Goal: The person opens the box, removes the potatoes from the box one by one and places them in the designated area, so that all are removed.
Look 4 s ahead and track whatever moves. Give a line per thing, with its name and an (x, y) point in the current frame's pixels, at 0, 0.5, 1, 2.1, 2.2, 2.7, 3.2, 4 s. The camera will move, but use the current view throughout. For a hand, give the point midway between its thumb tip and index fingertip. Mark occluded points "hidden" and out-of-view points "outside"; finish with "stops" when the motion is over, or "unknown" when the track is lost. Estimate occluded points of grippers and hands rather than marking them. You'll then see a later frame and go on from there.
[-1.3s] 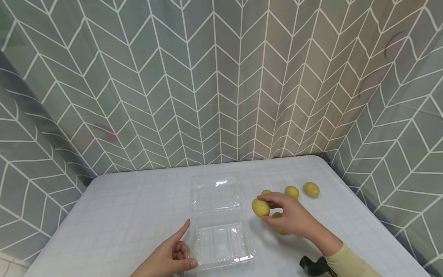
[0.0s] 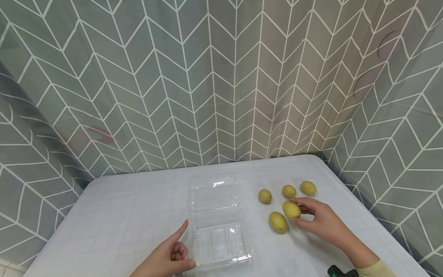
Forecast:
yellow potato: (291, 209) (298, 210) (302, 210) (305, 213) (304, 213) (302, 212) (303, 211) hidden
right hand: (290, 212) (298, 213) (302, 213) stops

